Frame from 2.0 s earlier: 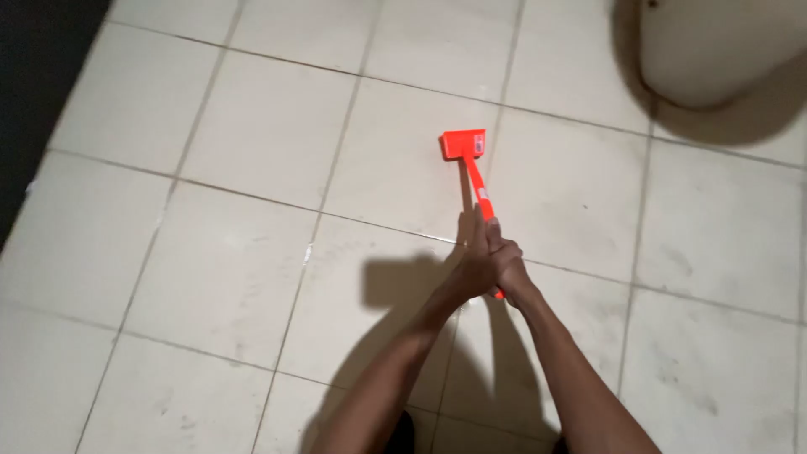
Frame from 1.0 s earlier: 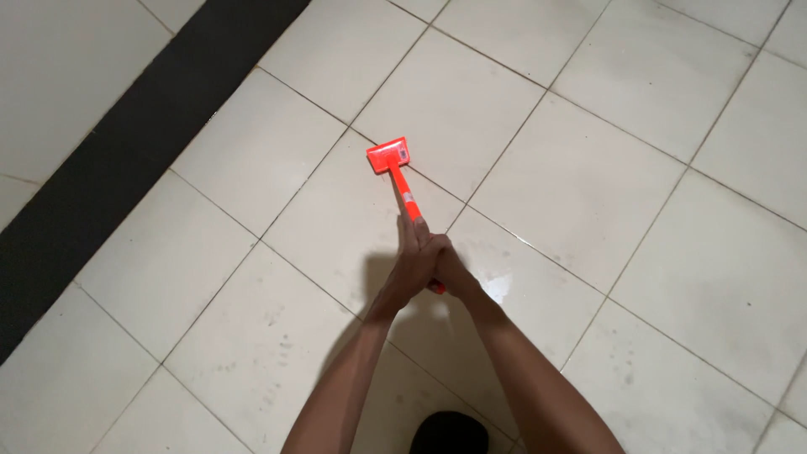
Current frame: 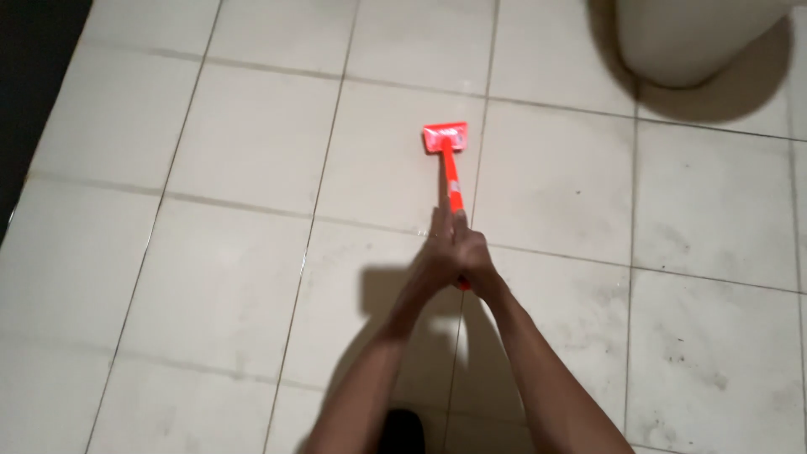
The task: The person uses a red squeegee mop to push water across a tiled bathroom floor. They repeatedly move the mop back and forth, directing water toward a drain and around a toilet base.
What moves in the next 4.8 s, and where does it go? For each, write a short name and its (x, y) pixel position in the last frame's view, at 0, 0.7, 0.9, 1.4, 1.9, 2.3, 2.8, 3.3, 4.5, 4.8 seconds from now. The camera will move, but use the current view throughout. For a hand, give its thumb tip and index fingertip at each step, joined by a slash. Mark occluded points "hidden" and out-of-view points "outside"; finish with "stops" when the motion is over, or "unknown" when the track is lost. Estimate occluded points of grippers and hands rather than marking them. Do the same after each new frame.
red long-handled squeegee mop: (453, 180) (357, 259) (413, 232) (490, 200) (366, 235) (473, 197) (417, 231) (452, 237) (452, 203) (495, 213)
left hand: (467, 222)/(450, 195) (410, 297)/(374, 276) (471, 270)/(421, 248) (531, 243)/(494, 214) (417, 275)/(378, 252) (518, 242)/(471, 207) (460, 277)/(430, 259) (502, 282)/(461, 250) (504, 245)/(459, 212) (538, 266)/(490, 223)
right hand: (453, 220)/(448, 248) (379, 291)/(385, 318) (431, 256)/(429, 273) (500, 229)/(493, 262) (388, 260)/(396, 293) (489, 221)/(485, 257) (434, 264)/(434, 292) (471, 262)/(475, 300) (473, 224)/(470, 260) (504, 250)/(498, 280)

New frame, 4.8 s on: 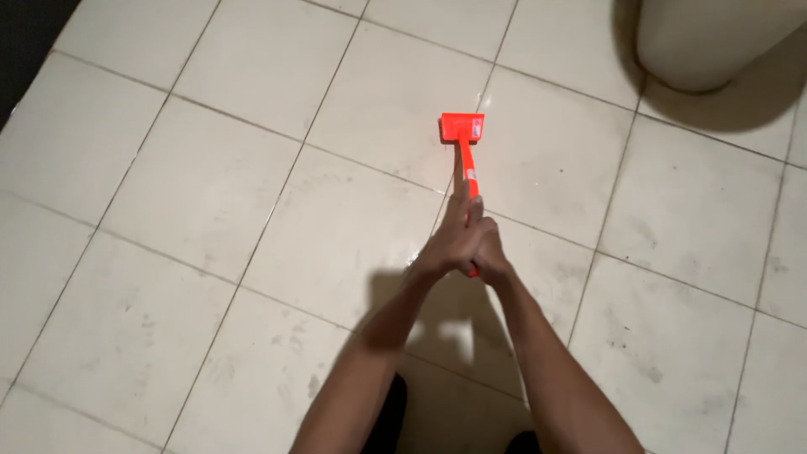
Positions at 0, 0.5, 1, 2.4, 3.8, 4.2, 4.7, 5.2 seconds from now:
red long-handled squeegee mop: (469, 169) (371, 209) (541, 201) (552, 155) (655, 186) (544, 154) (546, 167) (632, 210)
left hand: (496, 221)/(463, 179) (401, 255)/(368, 214) (565, 261)/(535, 202) (574, 192)/(558, 185) (682, 232)/(647, 202) (565, 187)/(543, 172) (572, 197)/(553, 197) (649, 240)/(629, 247)
right hand: (472, 209)/(460, 238) (384, 239)/(381, 274) (534, 239)/(517, 265) (547, 185)/(526, 209) (645, 214)/(612, 235) (541, 183)/(516, 207) (544, 199)/(524, 228) (606, 239)/(578, 256)

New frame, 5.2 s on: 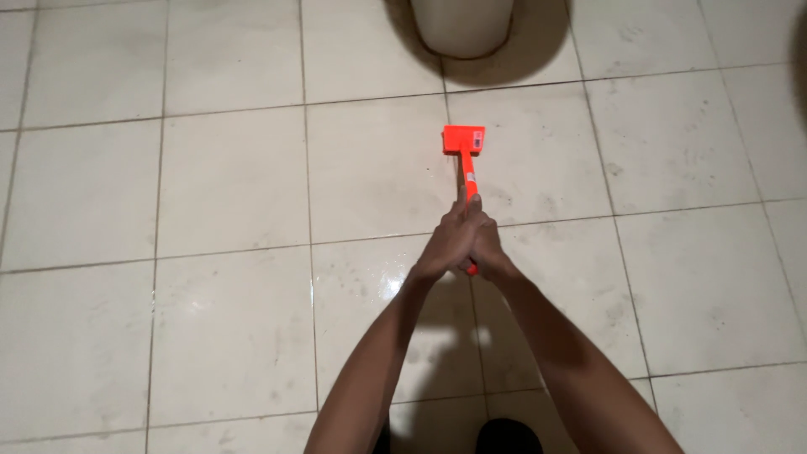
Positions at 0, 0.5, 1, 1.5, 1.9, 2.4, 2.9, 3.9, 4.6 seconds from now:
red long-handled squeegee mop: (469, 174) (313, 216) (340, 218) (475, 228) (364, 221) (281, 237) (254, 254) (151, 309) (100, 297)
left hand: (480, 201)/(479, 208) (338, 244)/(343, 240) (355, 248)/(356, 230) (490, 282)/(474, 241) (368, 272)/(377, 263) (300, 284)/(273, 245) (260, 296)/(263, 284) (190, 320)/(164, 311) (126, 325)/(114, 314)
right hand: (468, 206)/(455, 230) (328, 242)/(331, 266) (358, 247)/(356, 272) (474, 267)/(465, 293) (369, 262)/(366, 280) (299, 283)/(310, 299) (269, 281)/(262, 312) (185, 325)/(208, 342) (145, 309)/(168, 338)

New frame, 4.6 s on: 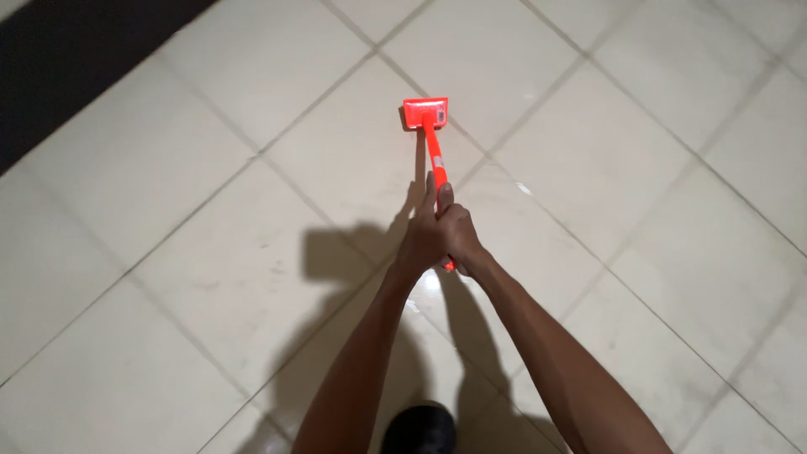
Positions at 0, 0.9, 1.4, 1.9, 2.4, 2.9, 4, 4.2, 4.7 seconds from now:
red long-handled squeegee mop: (436, 156) (354, 140) (418, 104) (338, 196) (478, 148) (391, 199) (433, 231) (379, 269) (482, 205)
left hand: (457, 206)/(427, 177) (400, 169)/(365, 151) (462, 137)/(415, 121) (382, 216)/(367, 210) (527, 183)/(470, 164) (443, 225)/(400, 210) (475, 273)/(429, 244) (425, 303)/(376, 275) (520, 243)/(475, 212)
right hand: (442, 192)/(429, 226) (377, 158)/(385, 197) (438, 132)/(440, 164) (372, 210)/(382, 241) (476, 186)/(478, 215) (422, 225)/(428, 251) (451, 273)/(450, 303) (402, 298)/(412, 328) (493, 235)/(491, 269)

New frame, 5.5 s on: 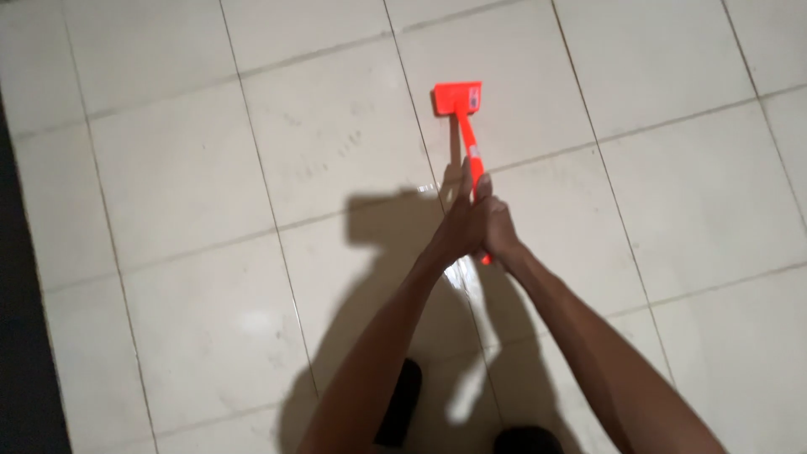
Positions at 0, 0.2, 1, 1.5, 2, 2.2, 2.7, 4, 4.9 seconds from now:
red long-handled squeegee mop: (473, 148) (535, 168) (296, 235) (409, 194) (357, 199) (292, 223) (387, 167) (402, 117) (267, 139)
left hand: (494, 193)/(465, 161) (544, 227)/(521, 181) (319, 265)/(303, 245) (431, 234)/(409, 201) (377, 243)/(354, 210) (314, 260)/(309, 239) (414, 207)/(386, 176) (434, 169)/(430, 154) (297, 169)/(265, 153)
right hand: (489, 192)/(473, 225) (534, 202)/(507, 225) (321, 257)/(325, 286) (425, 215)/(416, 255) (372, 238)/(369, 260) (318, 256)/(316, 268) (403, 206)/(386, 212) (407, 162)/(404, 174) (309, 181)/(308, 193)

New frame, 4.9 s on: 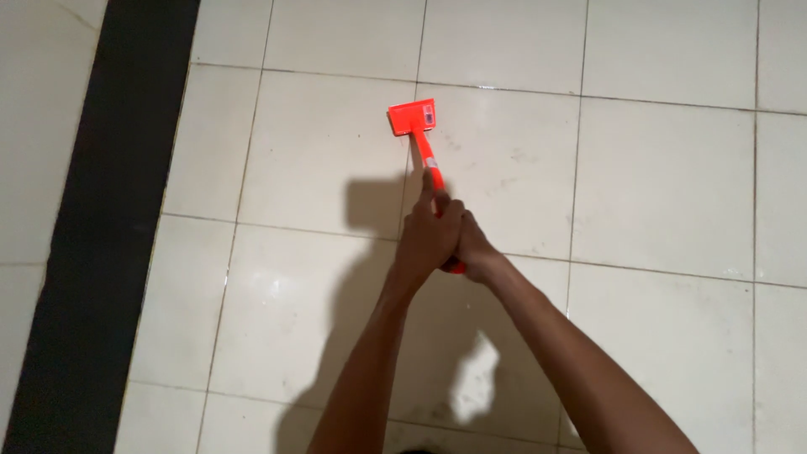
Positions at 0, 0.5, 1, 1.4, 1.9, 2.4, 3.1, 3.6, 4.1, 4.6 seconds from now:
red long-handled squeegee mop: (429, 159) (558, 187) (532, 147) (438, 171) (563, 217) (479, 192) (583, 196) (470, 236) (607, 274) (484, 247)
left hand: (458, 204)/(423, 172) (593, 238)/(549, 193) (557, 193)/(524, 153) (465, 220)/(431, 188) (595, 268)/(553, 219) (503, 237)/(469, 199) (610, 250)/(576, 196) (497, 285)/(466, 241) (627, 331)/(595, 276) (506, 298)/(483, 260)
right hand: (443, 209)/(437, 220) (553, 240)/(550, 251) (532, 193)/(520, 213) (452, 224)/(447, 240) (560, 269)/(555, 278) (494, 237)/(481, 254) (573, 246)/(559, 260) (469, 295)/(463, 297) (591, 319)/(576, 338) (487, 290)/(476, 315)

